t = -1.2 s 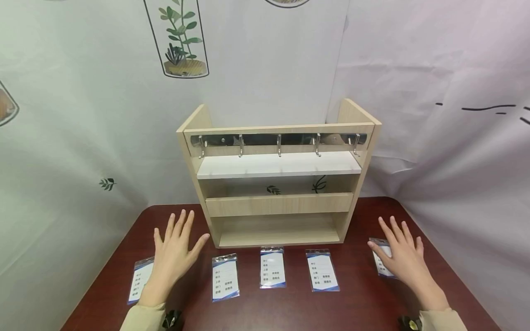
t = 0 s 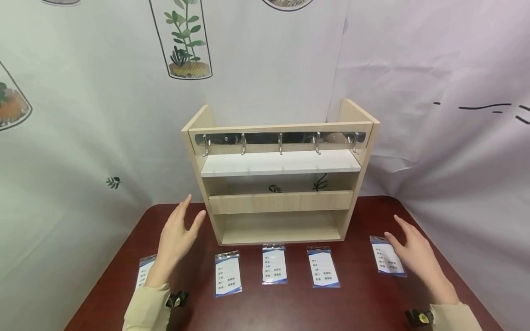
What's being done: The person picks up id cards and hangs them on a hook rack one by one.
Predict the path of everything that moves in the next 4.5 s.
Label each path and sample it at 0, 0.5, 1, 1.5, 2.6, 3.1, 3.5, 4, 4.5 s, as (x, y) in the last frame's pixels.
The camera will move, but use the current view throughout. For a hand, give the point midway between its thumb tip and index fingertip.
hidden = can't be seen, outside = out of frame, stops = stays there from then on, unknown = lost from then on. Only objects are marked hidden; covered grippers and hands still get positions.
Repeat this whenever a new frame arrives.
white and blue ID card: (388, 257) (388, 257) (388, 257) (387, 255) (385, 254) (386, 252) (387, 244) (393, 222) (397, 201)
left hand: (191, 206) (198, 193) (203, 189) stops
right hand: (391, 227) (397, 236) (397, 244) (390, 249) (389, 254) (391, 249) (395, 239) (401, 216) (405, 194)

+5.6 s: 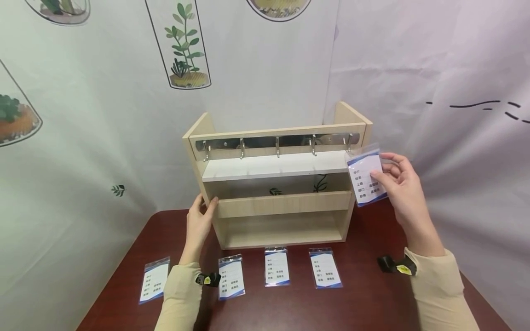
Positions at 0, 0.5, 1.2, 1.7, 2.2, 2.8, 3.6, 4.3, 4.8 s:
white and blue ID card: (367, 177) (361, 178) (361, 179) (358, 179) (353, 178) (349, 175) stops
right hand: (375, 164) (367, 165) (364, 165) (365, 165) (361, 165) (358, 168) (354, 176) (362, 191) (359, 206)

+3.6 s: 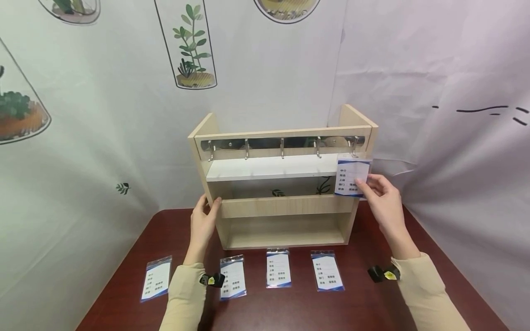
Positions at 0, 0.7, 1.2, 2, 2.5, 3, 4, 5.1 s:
right hand: (359, 179) (366, 194) (362, 209) (350, 230) (348, 240) (339, 247) (326, 260) (327, 268)

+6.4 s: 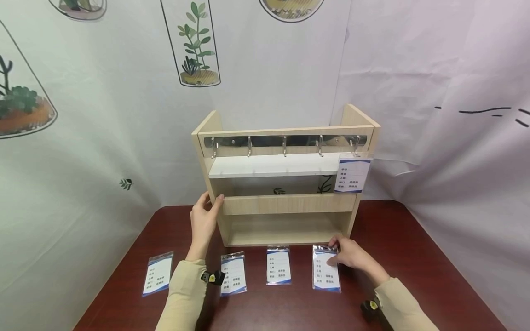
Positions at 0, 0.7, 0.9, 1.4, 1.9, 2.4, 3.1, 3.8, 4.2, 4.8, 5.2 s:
white and blue ID card: (326, 268) (327, 261) (328, 261) (326, 258) (326, 249) (326, 230) (324, 197) (325, 181) stops
right hand: (328, 259) (330, 249) (330, 248) (329, 241) (329, 231) (330, 211) (330, 176) (331, 155) stops

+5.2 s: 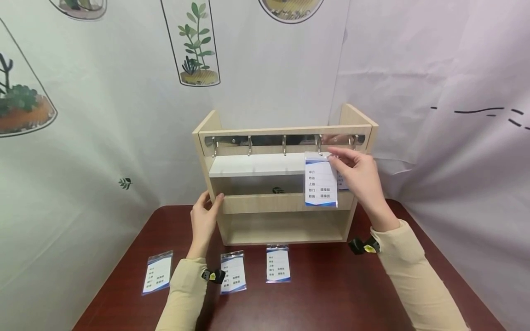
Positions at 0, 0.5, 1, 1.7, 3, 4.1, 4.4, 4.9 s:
right hand: (327, 152) (328, 154) (328, 153) (327, 153) (340, 169) (313, 217) (307, 224) (298, 230)

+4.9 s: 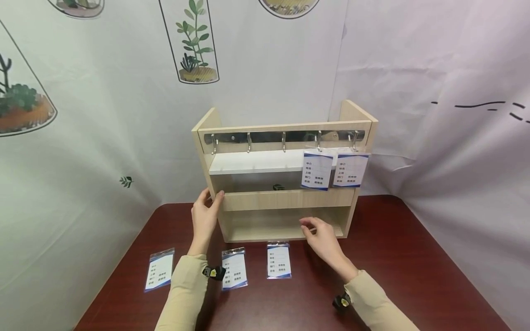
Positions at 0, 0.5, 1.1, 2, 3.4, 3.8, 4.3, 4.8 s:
white and blue ID card: (279, 259) (279, 259) (279, 259) (279, 260) (280, 272) (280, 273) (280, 273) (279, 269)
right hand: (298, 227) (291, 235) (284, 245) (281, 254) (281, 269) (282, 267) (281, 262) (279, 255)

